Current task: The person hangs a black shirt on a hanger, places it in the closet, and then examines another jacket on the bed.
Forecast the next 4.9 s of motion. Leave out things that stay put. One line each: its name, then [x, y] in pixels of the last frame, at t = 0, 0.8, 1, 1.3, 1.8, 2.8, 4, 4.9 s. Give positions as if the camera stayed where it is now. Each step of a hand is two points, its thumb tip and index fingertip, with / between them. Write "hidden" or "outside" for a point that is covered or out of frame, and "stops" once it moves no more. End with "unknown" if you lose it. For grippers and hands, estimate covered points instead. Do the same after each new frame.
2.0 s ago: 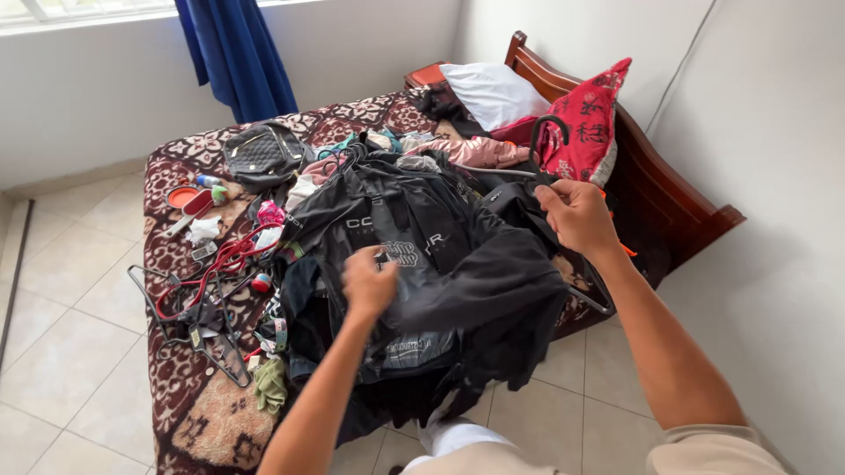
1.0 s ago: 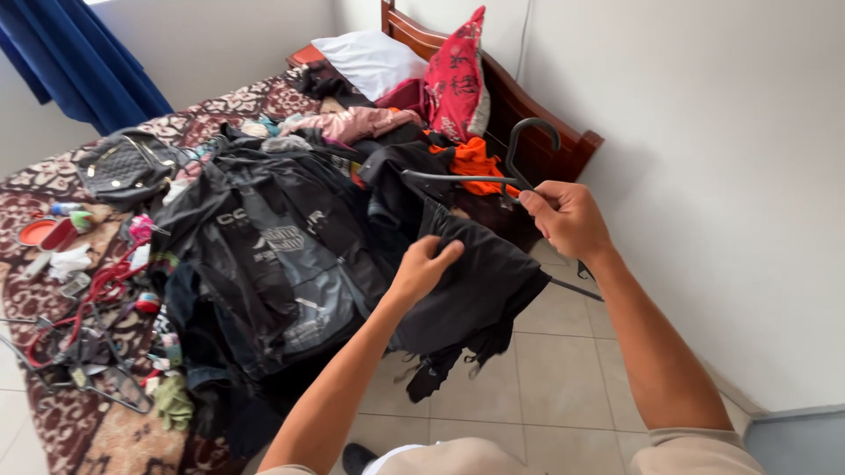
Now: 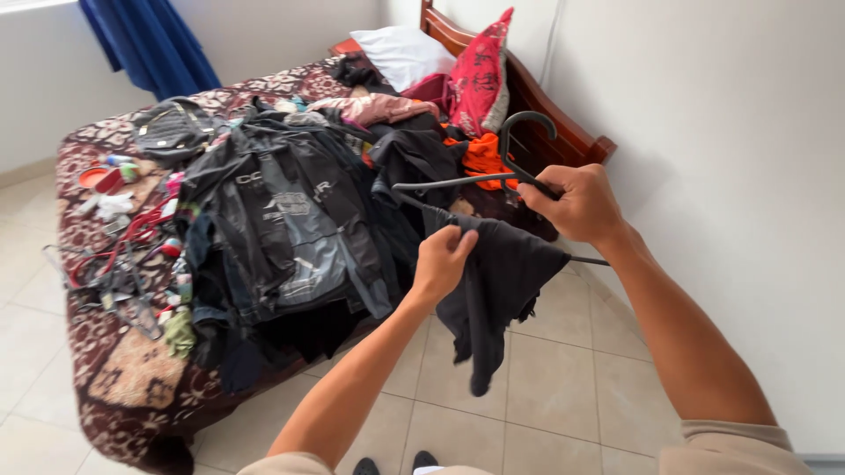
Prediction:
black plastic hanger: [512, 182] [472, 198] [487, 190] [498, 194] [494, 215] [565, 214] [542, 138] [527, 130]
black trousers: [499, 284] [467, 319] [464, 322] [475, 310] [486, 302] [526, 268] [507, 157] [492, 165]
black blazer: [417, 161] [417, 161] [417, 161] [417, 161] [417, 161] [417, 161] [439, 143] [467, 144]
left hand: [477, 235]/[460, 249] [473, 253]/[473, 256] [469, 228]/[451, 238] [458, 247]/[442, 222] [463, 224]/[443, 196] [497, 249]/[493, 247] [467, 86]/[464, 90] [481, 73]/[487, 76]
right hand: [523, 187]/[530, 193] [487, 205]/[498, 205] [499, 197]/[508, 199] [512, 203]/[522, 208] [511, 221]/[523, 214] [567, 221]/[568, 222] [531, 138]/[537, 138] [507, 134]/[518, 131]

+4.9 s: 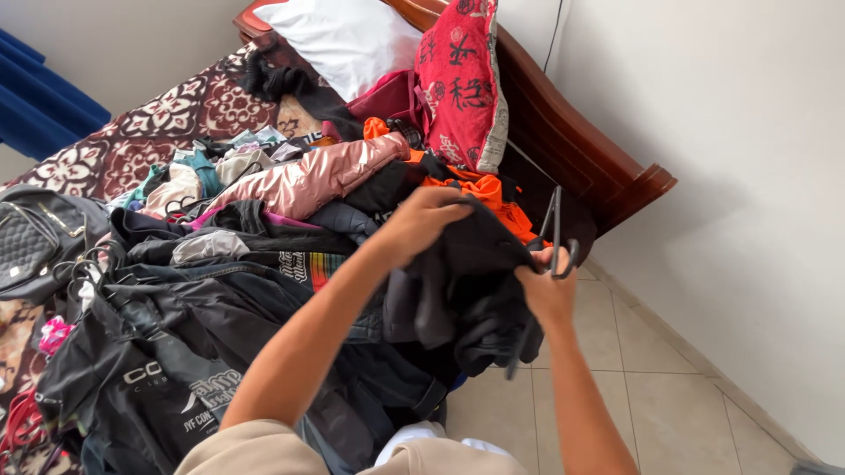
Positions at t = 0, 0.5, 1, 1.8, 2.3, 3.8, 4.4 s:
black plastic hanger: [552, 261] [578, 268] [558, 293] [628, 381] [668, 439] outside outside
black trousers: [502, 330] [522, 314] [511, 312] [548, 374] [554, 450] outside outside
black blazer: [456, 264] [431, 241] [380, 240] [394, 244] [451, 269] outside outside
left hand: [467, 207]/[479, 205] [359, 140]/[361, 131] [428, 255]/[422, 253] [476, 272]/[467, 266] [557, 233]/[547, 226] outside outside
right hand: [518, 266]/[536, 262] [550, 263]/[564, 274] [546, 297]/[544, 287] [617, 371]/[615, 360] [652, 424]/[646, 406] outside outside

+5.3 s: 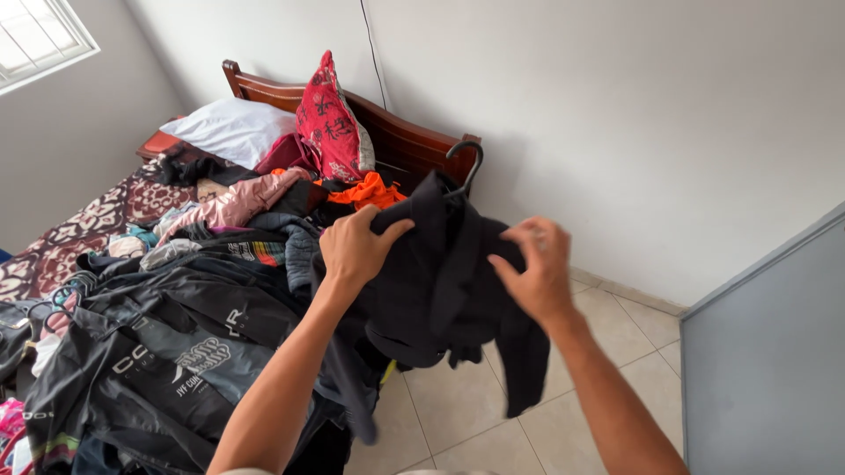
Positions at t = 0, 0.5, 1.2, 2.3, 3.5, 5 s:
black plastic hanger: [461, 191] [501, 218] [526, 199] [509, 225] [516, 246] outside
black blazer: [442, 284] [454, 313] [486, 292] [490, 306] [486, 322] [618, 474]
left hand: [411, 222]/[375, 229] [443, 240]/[410, 230] [452, 225]/[419, 229] [420, 249]/[403, 230] [475, 250]/[459, 247] [711, 433]/[711, 410]
right hand: [483, 259]/[499, 228] [529, 249]/[525, 247] [567, 239]/[568, 236] [527, 257]/[537, 239] [553, 244]/[550, 212] outside

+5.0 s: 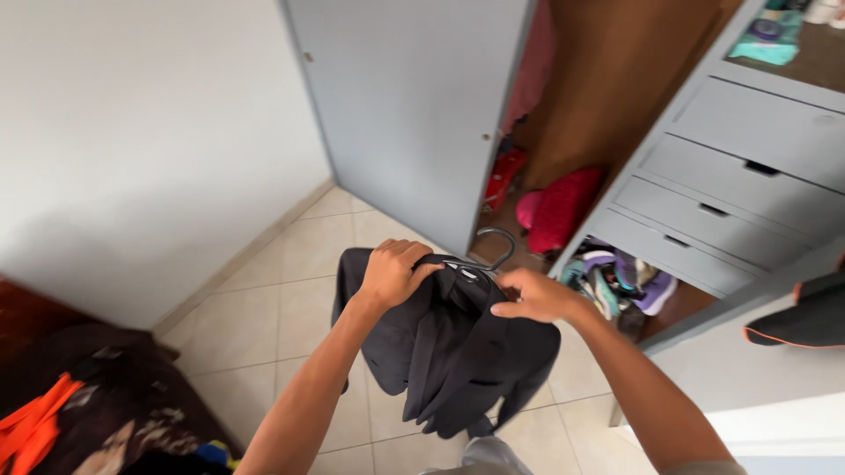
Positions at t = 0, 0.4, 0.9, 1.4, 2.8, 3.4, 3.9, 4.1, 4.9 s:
black plastic hanger: [481, 269] [561, 235] [656, 143] [681, 62] outside outside outside outside outside
black blazer: [449, 343] [533, 338] [606, 241] [616, 170] outside outside outside outside outside
left hand: [441, 265]/[427, 254] [530, 231]/[525, 207] [565, 212]/[554, 196] [596, 146]/[594, 121] outside outside outside outside outside
right hand: [497, 314]/[491, 302] [552, 283]/[552, 279] [626, 183]/[628, 185] [644, 101]/[652, 113] outside outside outside outside outside

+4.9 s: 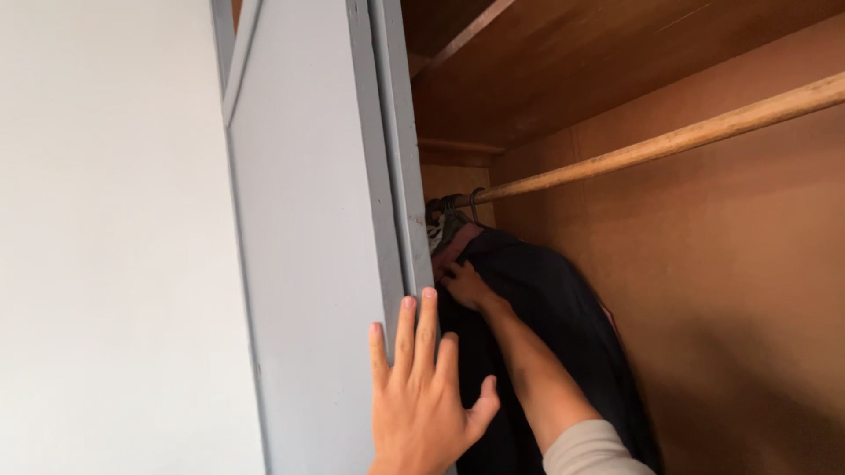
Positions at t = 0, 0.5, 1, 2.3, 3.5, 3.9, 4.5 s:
left hand: [489, 378]/[449, 342] [484, 379]/[448, 349] [481, 385]/[448, 332] outside unknown
right hand: [441, 282]/[442, 266] [438, 293]/[478, 256] [456, 282]/[480, 243] outside unknown

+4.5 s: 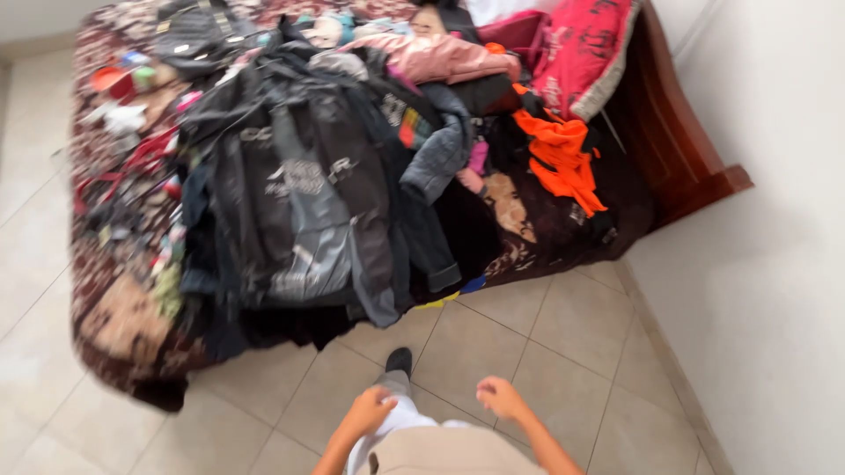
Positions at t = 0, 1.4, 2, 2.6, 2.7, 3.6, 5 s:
black and grey printed jacket: [301, 185] [301, 185] [331, 147] [357, 103] [356, 113] [360, 130] [348, 127]
left hand: [396, 398]/[390, 396] [325, 133]/[322, 133] [304, 90]/[270, 81] [303, 143]/[291, 137] [310, 161]/[296, 156] [300, 185]/[315, 179] [313, 205]/[293, 206]
right hand: [478, 390]/[477, 386] [314, 67]/[312, 55] [326, 36]/[326, 27] outside [360, 21]/[361, 10] [469, 151]/[467, 155] [403, 96]/[412, 92]

